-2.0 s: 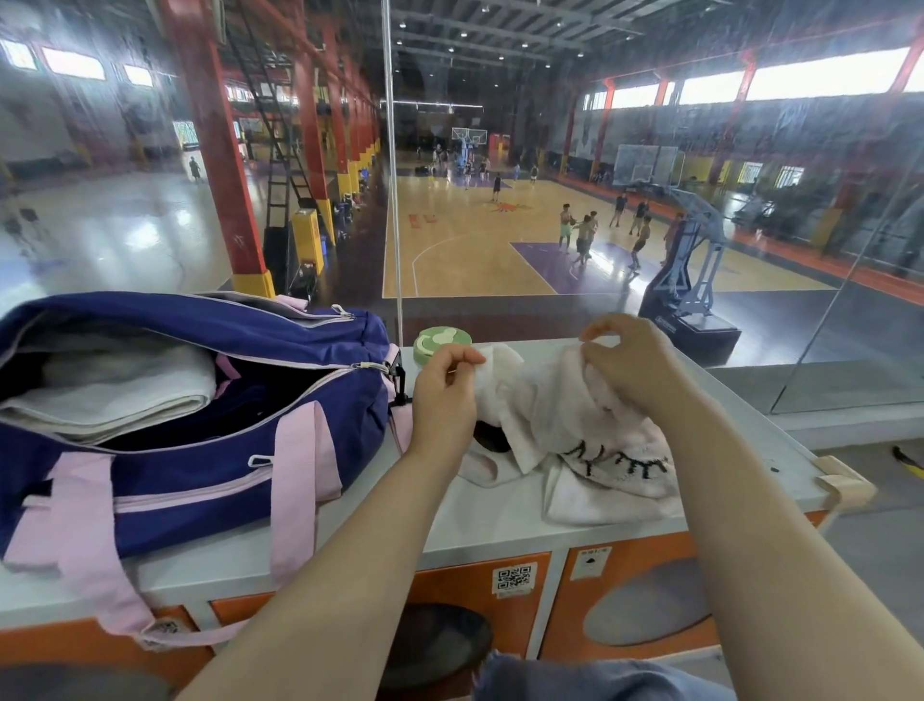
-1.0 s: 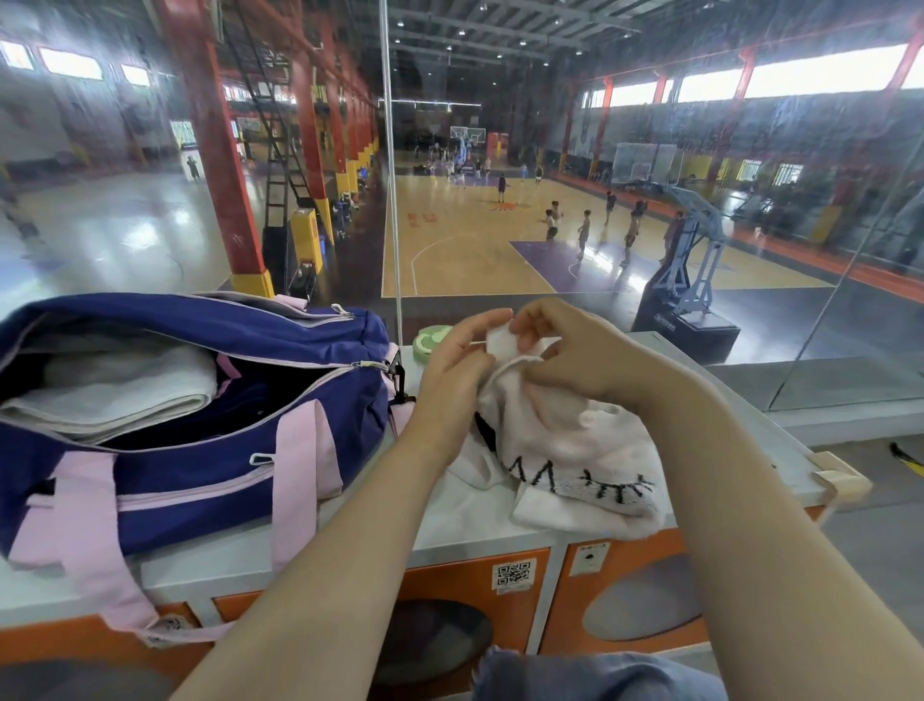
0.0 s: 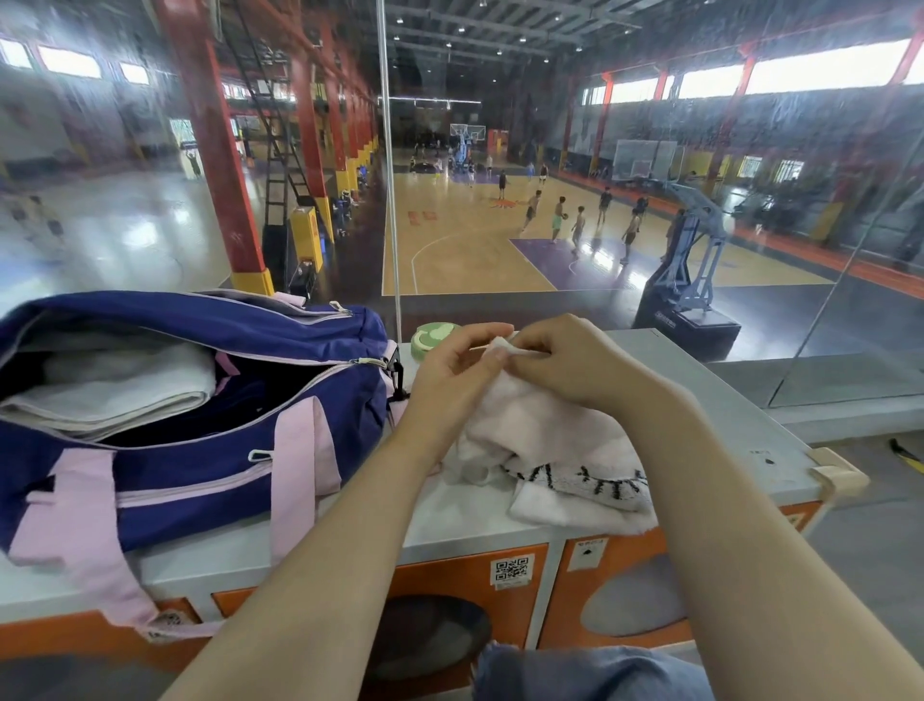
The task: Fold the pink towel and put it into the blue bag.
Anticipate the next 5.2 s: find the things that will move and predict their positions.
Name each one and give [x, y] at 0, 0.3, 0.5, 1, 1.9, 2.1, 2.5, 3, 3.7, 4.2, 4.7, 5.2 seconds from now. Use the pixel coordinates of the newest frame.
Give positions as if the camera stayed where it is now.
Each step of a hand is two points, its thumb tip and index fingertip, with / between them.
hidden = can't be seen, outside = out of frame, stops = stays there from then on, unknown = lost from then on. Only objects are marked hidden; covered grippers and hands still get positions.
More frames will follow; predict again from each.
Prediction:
pale pink towel with black lettering: [556, 441] [557, 442] [555, 442] [541, 440] [601, 325] [641, 300] [616, 346] [630, 289] [631, 418] [660, 424] stops
left hand: [500, 350]/[510, 330] [499, 357]/[502, 329] [502, 358]/[506, 340] [440, 301]/[445, 289] [356, 54]/[359, 40] outside [398, 118]/[399, 114] outside [480, 258]/[487, 264] [543, 366]/[546, 325] [560, 474]/[546, 476] [545, 488]/[534, 490]
right hand: [504, 353]/[532, 373] [505, 357]/[528, 382] [501, 355]/[536, 382] [554, 406]/[597, 430] [855, 132]/[825, 149] outside [878, 124]/[846, 158] outside/[896, 79] [757, 254]/[749, 275] [706, 324]/[702, 321] [702, 332]/[696, 328] [702, 337]/[700, 336]

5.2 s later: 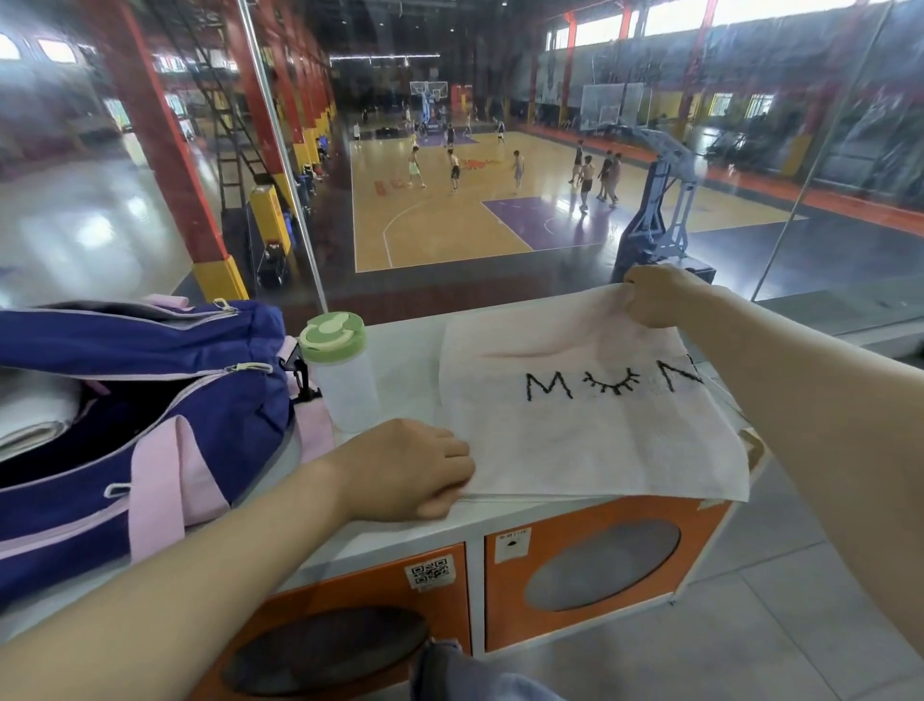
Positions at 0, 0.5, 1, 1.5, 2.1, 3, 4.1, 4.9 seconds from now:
pale pink towel with black lettering: [589, 397] [580, 407] [578, 408] [563, 377] [564, 422] [565, 424] [478, 408] [484, 426]
left hand: [453, 486]/[441, 489] [473, 345]/[440, 327] [482, 329]/[474, 324] [440, 285]/[455, 279] [437, 427]/[453, 423] [585, 459]/[577, 412] [393, 400]/[417, 410] [444, 453]/[428, 399]
right hand: [630, 298]/[630, 297] [635, 292]/[633, 288] [665, 276]/[653, 283] [699, 270]/[668, 265] [705, 468]/[689, 461] [717, 438]/[720, 477] [399, 453]/[429, 428] [491, 378]/[521, 393]

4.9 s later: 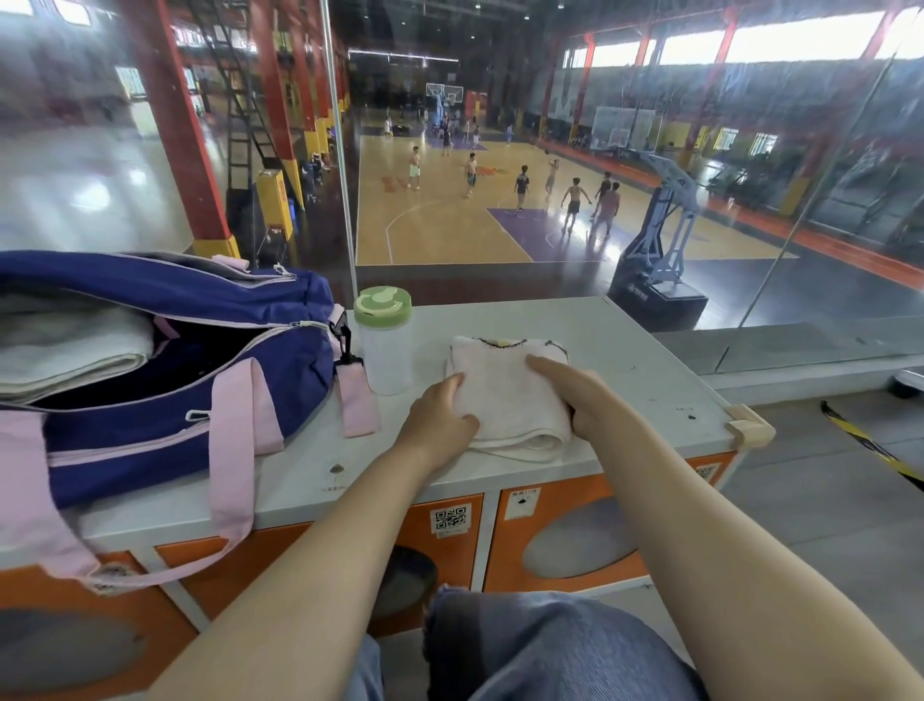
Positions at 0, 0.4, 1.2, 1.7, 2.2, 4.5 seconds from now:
pale pink towel with black lettering: [508, 397] [514, 397] [186, 435] [83, 469] [124, 445] [157, 312]
blue duffel bag with pink straps: [144, 376] [144, 376] [144, 376] [144, 376] [144, 376] [199, 386]
left hand: [474, 415]/[461, 370] [472, 406]/[463, 369] [149, 347]/[117, 335] [120, 387]/[101, 348] [112, 293]/[142, 233] [89, 206]/[97, 208]
right hand: [520, 355]/[539, 375] [532, 370]/[533, 334] [268, 371]/[252, 309] [163, 389]/[151, 379] [185, 366]/[188, 365] [178, 285]/[188, 273]

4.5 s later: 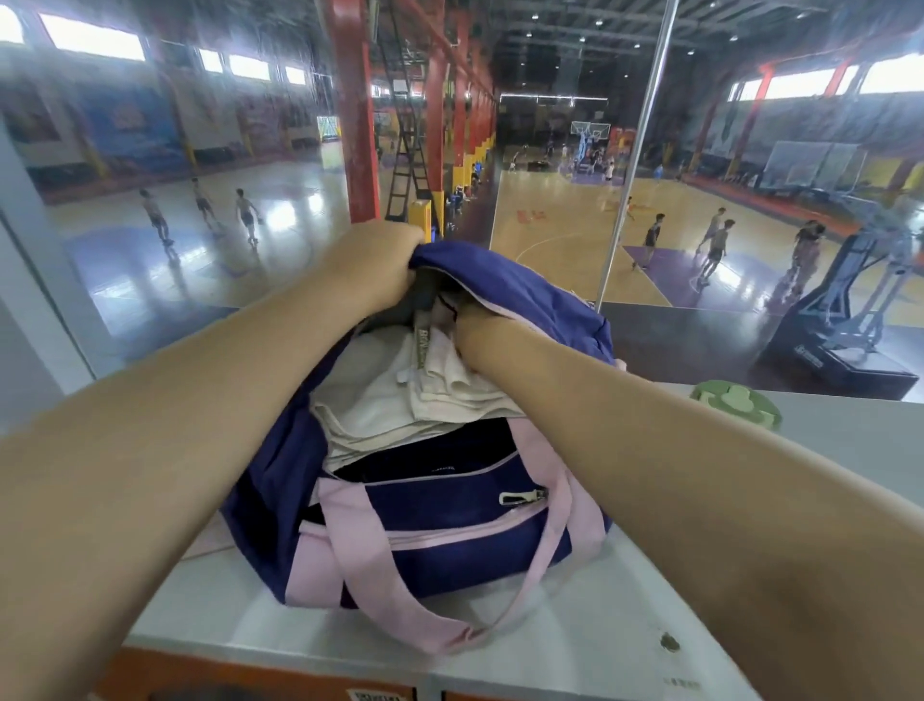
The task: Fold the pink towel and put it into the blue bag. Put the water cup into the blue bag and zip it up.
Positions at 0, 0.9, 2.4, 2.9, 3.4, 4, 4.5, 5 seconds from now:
pale pink towel with black lettering: [455, 379] [481, 399] [616, 479] stops
blue duffel bag with pink straps: [419, 434] [442, 438] [452, 463] [484, 479] [572, 520] [641, 568] [573, 526] [569, 527]
translucent water cup with green lid: [733, 411] [733, 411] [748, 437] [917, 388] outside outside [809, 354] [585, 358]
left hand: [412, 257]/[415, 258] [424, 266]/[430, 255] [595, 502]/[595, 453] [684, 537]/[675, 514] [824, 634]/[841, 590] [765, 466]/[741, 435] [503, 427]/[513, 420] [506, 423]/[525, 410]
right hand: [462, 343]/[463, 328] [414, 373]/[424, 337] [714, 432]/[735, 390] [854, 357]/outside [879, 330]/outside [834, 341]/[898, 274] [687, 335]/[754, 256] [521, 373]/[546, 278]

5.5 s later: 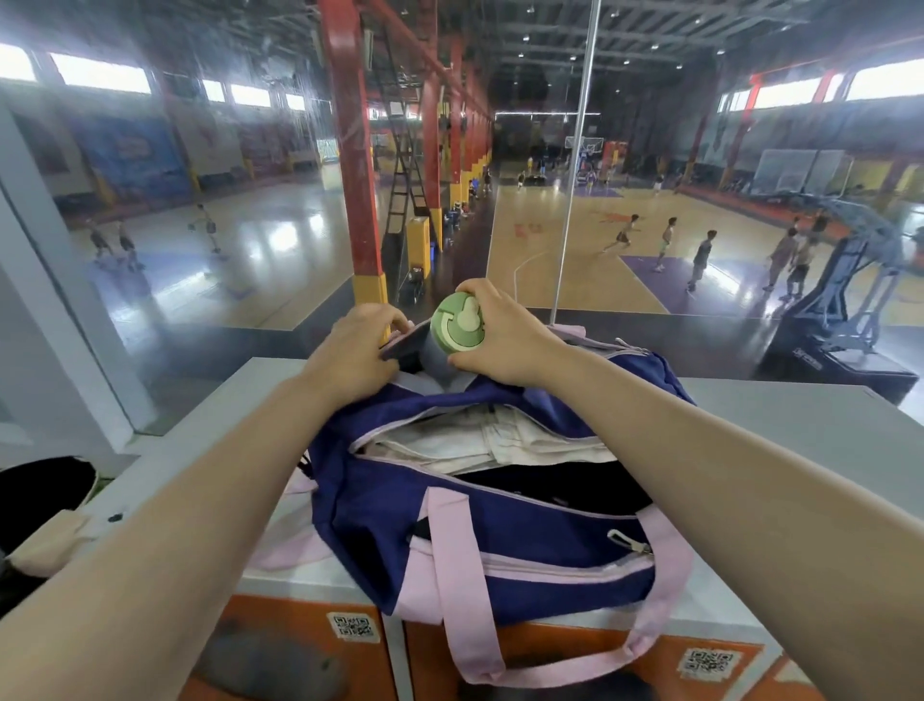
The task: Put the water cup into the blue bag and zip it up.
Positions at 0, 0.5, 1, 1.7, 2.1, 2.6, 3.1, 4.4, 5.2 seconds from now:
blue duffel bag with pink straps: [491, 474] [495, 471] [488, 471] [490, 470] [487, 466] [490, 463] [509, 465] [481, 464] [494, 463]
translucent water cup with green lid: [453, 335] [423, 364] [412, 340] [417, 344] [419, 338] [419, 338] [419, 338] [419, 338] hidden
left hand: [389, 365]/[408, 341] [385, 330]/[417, 310] [382, 311]/[407, 290] [380, 318]/[405, 311] [415, 389]/[397, 377] [370, 338]/[365, 351] [426, 323]/[447, 318] [623, 343]/[625, 349] [377, 319]/[380, 329]
right hand: [446, 359]/[453, 293] [439, 381]/[413, 334] [401, 355]/[423, 345] [404, 354]/[425, 361] [464, 390]/[461, 386] [476, 324]/[473, 330] [627, 335]/[610, 318] [626, 370]/[620, 365] [653, 362]/[647, 366]

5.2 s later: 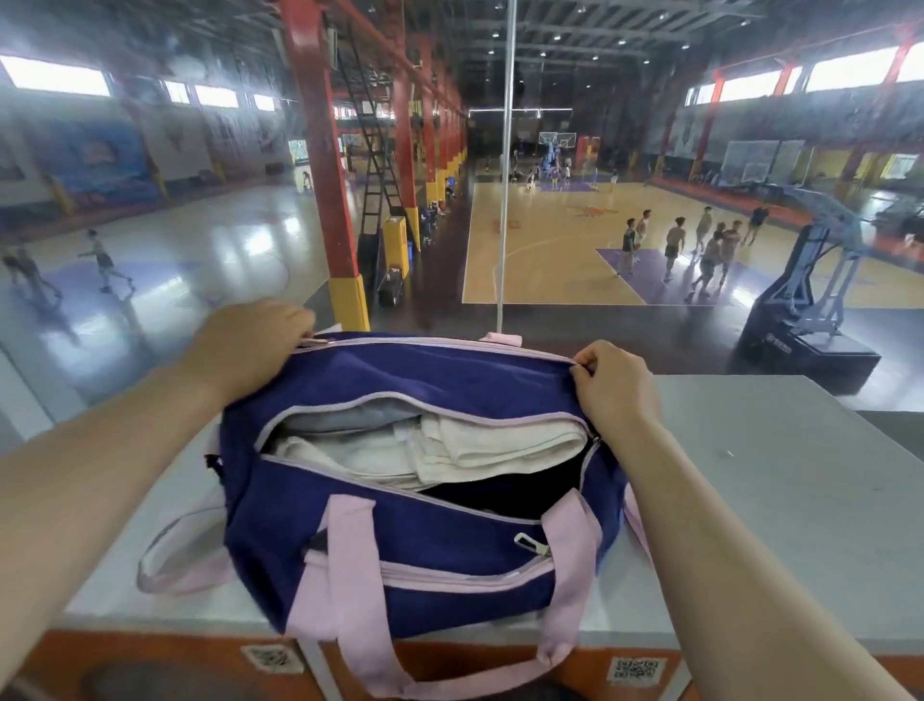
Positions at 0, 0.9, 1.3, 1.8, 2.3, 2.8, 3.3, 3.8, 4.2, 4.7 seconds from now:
left hand: [294, 333]/[298, 342] [314, 444]/[324, 378] [274, 363]/[300, 378] [278, 375]/[306, 368] [432, 391]/[454, 387] [527, 387]/[536, 362] [549, 388]/[538, 388] [538, 394]/[530, 397] [522, 387]/[512, 387] [486, 378]/[482, 366]
right hand: [582, 365]/[577, 369] [378, 441]/[369, 379] [439, 337]/[428, 333] [294, 450]/[297, 434] [549, 411]/[569, 378] [584, 370]/[583, 390] [578, 373]/[570, 382] [553, 408]/[550, 383] [529, 393]/[560, 401] [524, 393]/[551, 405]

